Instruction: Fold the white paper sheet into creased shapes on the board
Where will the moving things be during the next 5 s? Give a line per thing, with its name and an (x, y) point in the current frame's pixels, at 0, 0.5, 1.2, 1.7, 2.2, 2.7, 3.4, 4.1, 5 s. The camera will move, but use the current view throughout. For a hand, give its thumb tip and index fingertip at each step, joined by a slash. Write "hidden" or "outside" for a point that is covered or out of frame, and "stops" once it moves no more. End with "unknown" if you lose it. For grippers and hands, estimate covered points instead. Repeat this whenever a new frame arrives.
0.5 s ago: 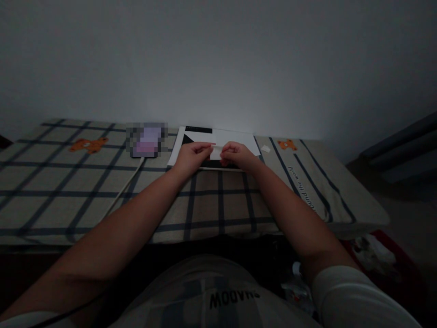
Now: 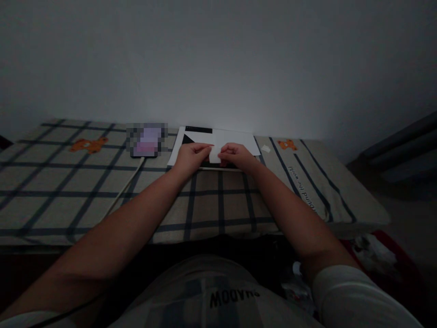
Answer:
small folded white paper square: (214, 155) (209, 151) (245, 143) (259, 144) stops
large creased white paper sheet: (203, 139) (203, 139) (203, 139) (205, 141) (205, 141) (207, 141) (210, 142) (210, 148) (207, 143)
left hand: (213, 148)/(213, 147) (208, 147)/(207, 141) (214, 155)/(216, 151) (214, 161)/(219, 160) (213, 162)/(213, 154) (215, 165)/(215, 155) (219, 168)/(219, 156) (216, 166)/(216, 156) (204, 139)/(205, 138)
right hand: (216, 156)/(221, 154) (211, 160)/(212, 161) (247, 137)/(244, 141) (261, 143)/(260, 143) (233, 151)/(231, 148) (225, 158)/(221, 151) (219, 169)/(215, 155) (223, 168)/(215, 162) (220, 149)/(220, 154)

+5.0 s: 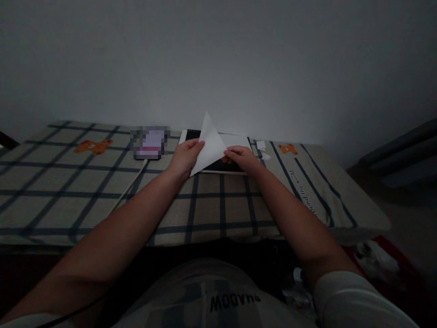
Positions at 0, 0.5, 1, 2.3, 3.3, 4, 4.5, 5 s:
large creased white paper sheet: (210, 146) (217, 152) (215, 150) (216, 154) (209, 158) (211, 155) (209, 150) (204, 150)
left hand: (206, 142)/(208, 141) (219, 157)/(214, 139) (216, 152)/(212, 138) (205, 155)/(208, 151) (199, 151)/(200, 143) (197, 150)/(198, 143) (197, 147)/(198, 139) (188, 140)/(186, 131)
right hand: (222, 152)/(221, 157) (224, 150)/(231, 156) (225, 147)/(234, 155) (234, 156)/(240, 159) (217, 180)/(211, 167) (222, 170)/(220, 174) (223, 158)/(225, 158) (223, 156)/(221, 151)

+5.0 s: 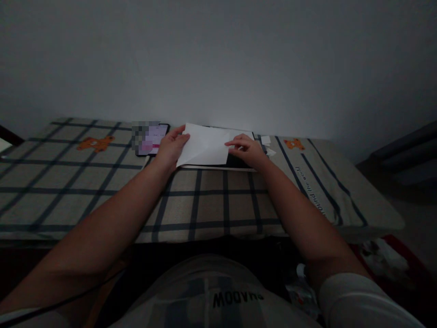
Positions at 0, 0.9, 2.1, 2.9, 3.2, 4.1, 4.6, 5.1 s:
large creased white paper sheet: (206, 146) (215, 140) (212, 159) (218, 155) (219, 157) (219, 161) stops
left hand: (190, 136)/(187, 127) (196, 144)/(200, 136) (210, 145)/(214, 146) (215, 159)/(217, 144) (215, 154)/(213, 143) (214, 160)/(215, 145) (214, 155)/(215, 150) (214, 151)/(208, 156)
right hand: (226, 152)/(224, 147) (234, 143)/(235, 144) (229, 151)/(236, 151) (224, 145)/(224, 148) (222, 149)/(221, 149) (221, 147)/(223, 152) (220, 149)/(225, 151) (221, 146)/(230, 153)

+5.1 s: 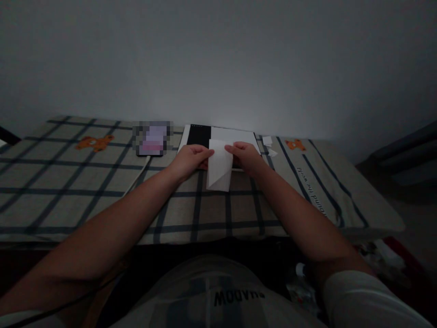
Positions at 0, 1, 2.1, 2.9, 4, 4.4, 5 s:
large creased white paper sheet: (220, 165) (219, 166) (220, 165) (218, 159) (220, 153) (219, 150) (219, 143)

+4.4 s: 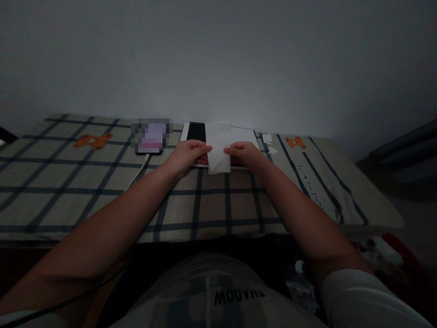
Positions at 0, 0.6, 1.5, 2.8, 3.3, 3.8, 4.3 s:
large creased white paper sheet: (218, 148) (219, 140) (214, 136) (213, 134) (210, 133) (218, 145) (220, 150)
left hand: (213, 148)/(208, 150) (214, 151)/(208, 151) (209, 147)/(205, 147) (209, 145)/(207, 148) (206, 144)/(203, 148) (212, 152)/(208, 154) (214, 155)/(207, 158)

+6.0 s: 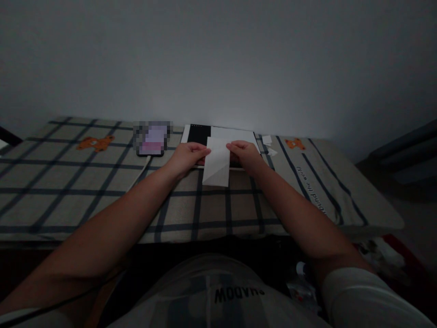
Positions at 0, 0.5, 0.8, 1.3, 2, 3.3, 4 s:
large creased white paper sheet: (217, 161) (218, 162) (218, 164) (214, 154) (215, 144) (214, 136) (212, 137)
right hand: (223, 144)/(226, 148) (224, 145)/(229, 147) (227, 140)/(232, 147) (219, 151)/(222, 156) (220, 150)/(224, 153) (219, 150)/(227, 154) (220, 150)/(222, 152)

